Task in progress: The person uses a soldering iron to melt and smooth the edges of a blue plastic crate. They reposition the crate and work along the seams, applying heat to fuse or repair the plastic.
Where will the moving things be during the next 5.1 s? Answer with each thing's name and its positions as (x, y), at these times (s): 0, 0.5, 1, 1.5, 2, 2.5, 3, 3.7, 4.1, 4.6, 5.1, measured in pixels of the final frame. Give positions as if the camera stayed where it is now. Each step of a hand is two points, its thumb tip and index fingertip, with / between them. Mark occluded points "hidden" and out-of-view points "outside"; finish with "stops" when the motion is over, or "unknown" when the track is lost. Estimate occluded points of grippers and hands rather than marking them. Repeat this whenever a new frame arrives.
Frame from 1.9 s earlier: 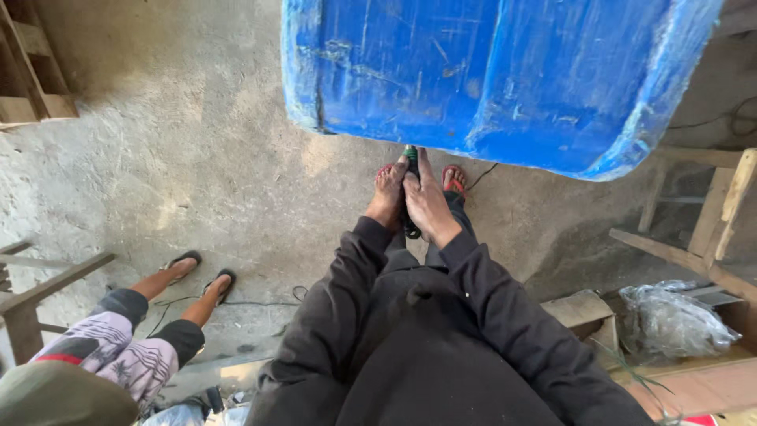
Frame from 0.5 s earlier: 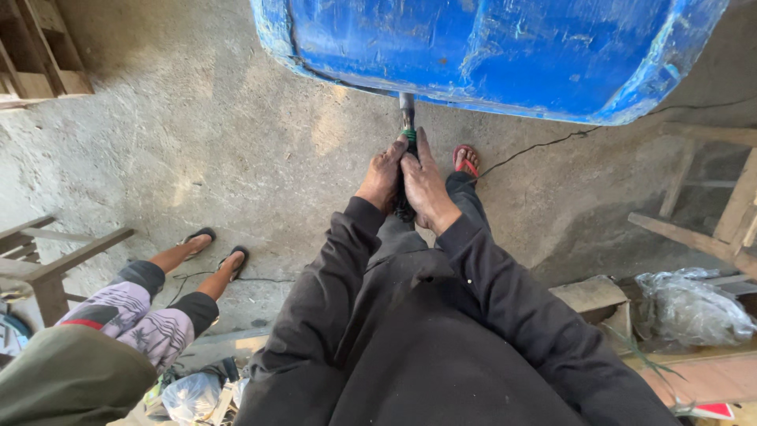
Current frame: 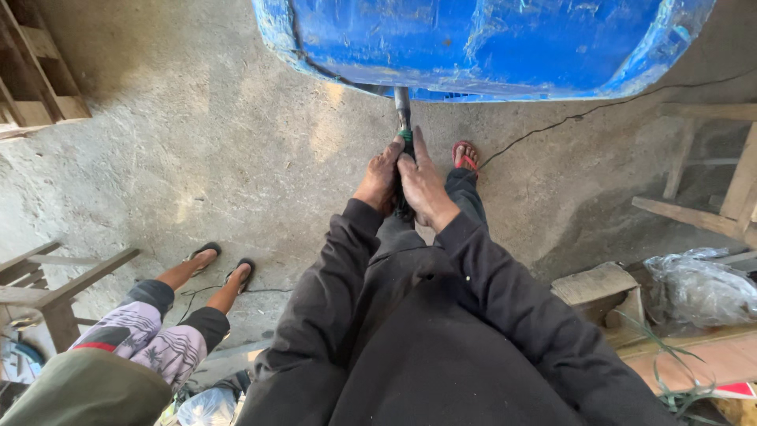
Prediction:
soldering iron with green and black handle: (405, 133) (416, 116) (414, 123) (402, 139) (403, 138) (413, 124) (431, 120) (410, 133) (397, 148) (397, 144) (415, 125)
left hand: (397, 136)/(414, 148) (412, 117)/(434, 131) (409, 123)/(428, 125) (393, 152)/(410, 166) (392, 148)/(409, 157) (405, 133)/(420, 149) (425, 128)/(440, 132) (400, 140)/(416, 148) (386, 159)/(400, 178) (396, 165)/(390, 160) (425, 164)/(413, 122)
right hand: (396, 150)/(414, 114) (409, 134)/(430, 92) (410, 144)/(420, 109) (392, 164)/(414, 127) (393, 157)/(415, 116) (407, 145)/(424, 107) (428, 143)/(441, 105) (407, 154)/(421, 118) (385, 169)/(397, 131) (385, 159)/(405, 122) (405, 145)/(404, 124)

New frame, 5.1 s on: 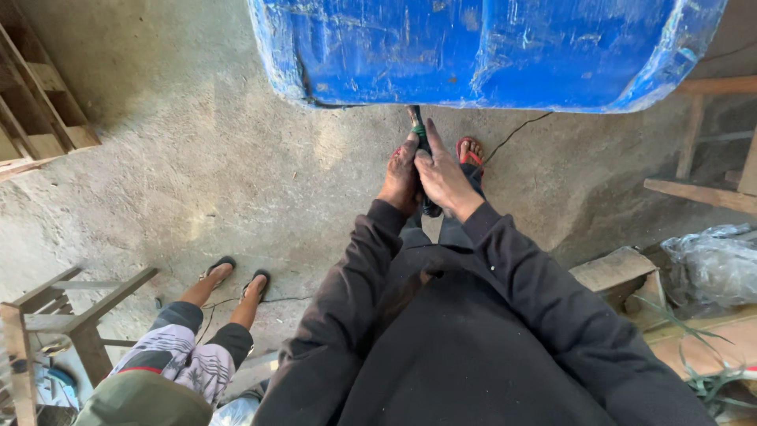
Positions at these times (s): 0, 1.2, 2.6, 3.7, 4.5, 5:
soldering iron with green and black handle: (418, 128) (407, 155) (437, 130) (423, 142) (404, 147) (397, 159)
left hand: (431, 165)/(416, 124) (400, 170)/(413, 191) (450, 138)/(446, 159) (421, 157)/(439, 165) (393, 161)/(404, 187) (387, 173)/(390, 193)
right hand: (410, 149)/(407, 129) (401, 180)/(415, 142) (457, 132)/(451, 164) (429, 167)/(432, 140) (396, 182)/(396, 160) (393, 186)/(399, 162)

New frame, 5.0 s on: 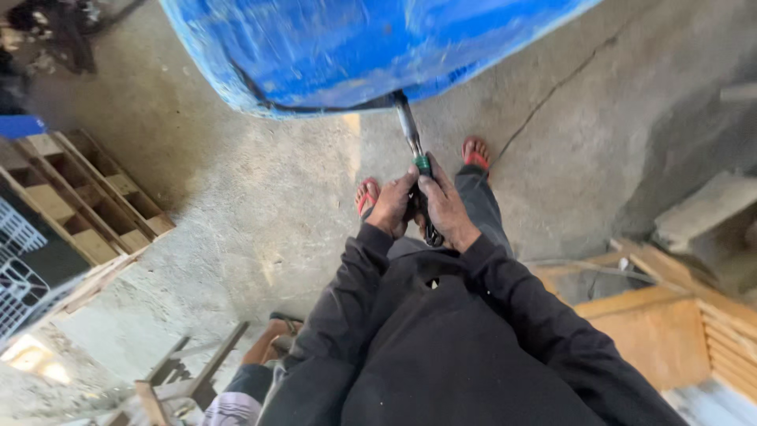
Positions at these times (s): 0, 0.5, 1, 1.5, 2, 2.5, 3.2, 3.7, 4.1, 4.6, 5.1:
soldering iron with green and black handle: (418, 151) (416, 161) (415, 149) (430, 121) (440, 116) (427, 141) (444, 120) (440, 119) (450, 127) (455, 131) (462, 140)
left hand: (412, 168)/(422, 188) (409, 180)/(420, 196) (406, 162)/(420, 184) (421, 133)/(441, 149) (429, 122)/(446, 142) (418, 154)/(436, 173) (431, 128)/(447, 148) (430, 127)/(443, 150) (441, 140)/(452, 159) (450, 136)/(463, 151) (460, 149)/(474, 165)
right hand: (421, 178)/(421, 153) (416, 188)/(421, 157) (416, 173)/(423, 145) (434, 145)/(442, 114) (445, 134)/(447, 105) (432, 165)/(431, 138) (445, 141)/(452, 112) (443, 141)/(450, 114) (453, 152)/(451, 129) (463, 147)/(458, 132) (469, 163)/(469, 138)

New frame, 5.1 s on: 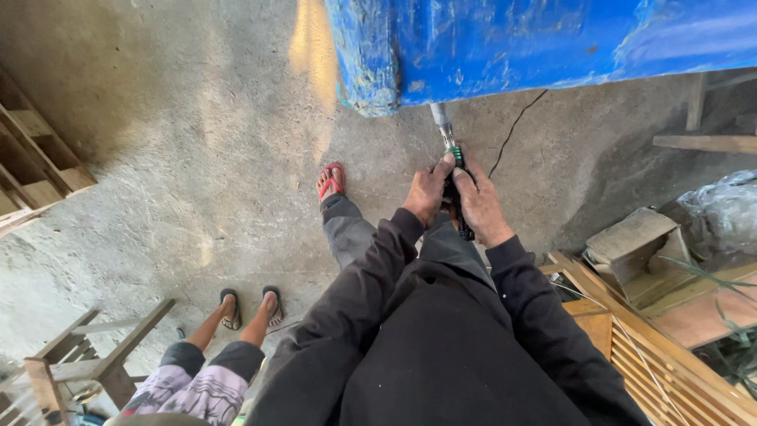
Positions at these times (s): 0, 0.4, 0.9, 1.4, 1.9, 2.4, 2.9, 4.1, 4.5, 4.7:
soldering iron with green and black handle: (452, 147) (444, 149) (454, 124) (439, 155) (424, 162) (418, 164) (433, 151) (446, 140) (442, 138) (438, 128)
left hand: (448, 156)/(457, 173) (443, 161)/(454, 178) (450, 133)/(461, 152) (439, 172)/(449, 185) (423, 177)/(432, 183) (413, 180)/(421, 184) (424, 165)/(432, 175) (437, 143)/(445, 155) (435, 142)/(444, 155) (427, 132)/(440, 147)
right hand: (457, 172)/(459, 147) (451, 176)/(456, 148) (462, 149)/(462, 124) (443, 186)/(453, 156) (420, 189)/(439, 165) (415, 193)/(433, 170) (435, 188)/(446, 155) (447, 162)/(452, 132) (448, 159)/(451, 126) (441, 154)/(446, 122)

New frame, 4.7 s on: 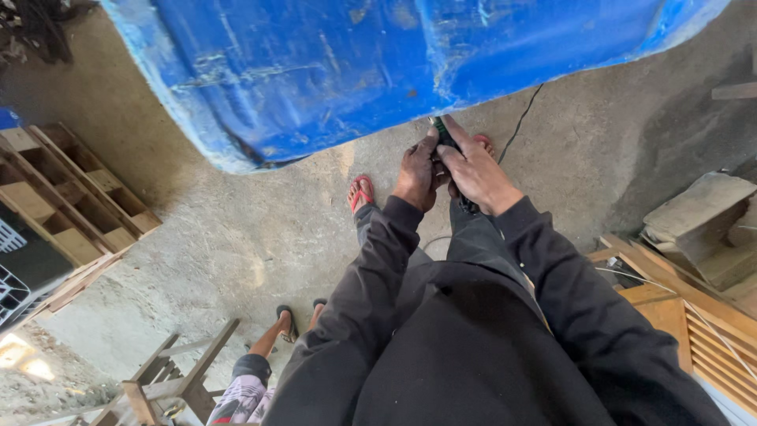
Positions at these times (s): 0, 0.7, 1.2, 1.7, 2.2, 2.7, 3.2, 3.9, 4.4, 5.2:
soldering iron with green and black handle: (440, 127) (441, 123) (426, 135) (411, 169) (406, 160) (408, 166) (419, 168) (429, 177) (420, 177) (460, 152)
left hand: (431, 132)/(446, 145) (428, 128)/(445, 134) (422, 144)/(437, 154) (409, 187)/(417, 192) (399, 174)/(408, 179) (406, 183)/(412, 187) (413, 185)/(419, 187) (425, 195)/(428, 201) (415, 195)/(417, 204) (385, 127)/(360, 109)
right hand: (446, 152)/(449, 119) (438, 145)/(439, 106) (435, 162)/(436, 127) (416, 206)/(423, 176) (410, 196)/(419, 164) (408, 202)/(423, 173) (413, 199)/(434, 172) (422, 207)/(442, 181) (417, 208)/(432, 182) (440, 182)/(447, 168)

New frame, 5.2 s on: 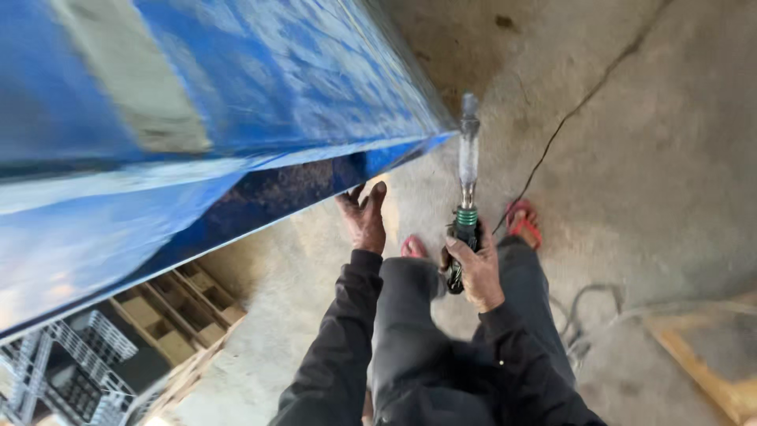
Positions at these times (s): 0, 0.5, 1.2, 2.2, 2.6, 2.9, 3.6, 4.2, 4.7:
soldering iron with green and black handle: (467, 196) (473, 120) (468, 140) (459, 75) (467, 74) (468, 74) (451, 148) stops
large blue plastic crate: (201, 130) (304, 94) (360, 75) (400, 95) (407, 93) (409, 84) (381, 115) stops
left hand: (380, 188)/(353, 177) (396, 152)/(364, 133) (373, 141)/(343, 121) (383, 138)/(350, 124) (388, 139)/(341, 129) (388, 136)/(342, 128) (373, 190)/(326, 141) (368, 176)/(318, 126) (326, 172)/(308, 121)
right hand: (450, 239)/(458, 218) (465, 161)/(463, 148) (482, 172)/(464, 151) (428, 109)/(449, 88) (438, 102)/(447, 78) (439, 104)/(445, 81) (452, 180)/(456, 174) (463, 185)/(460, 173) (461, 184)/(460, 174)

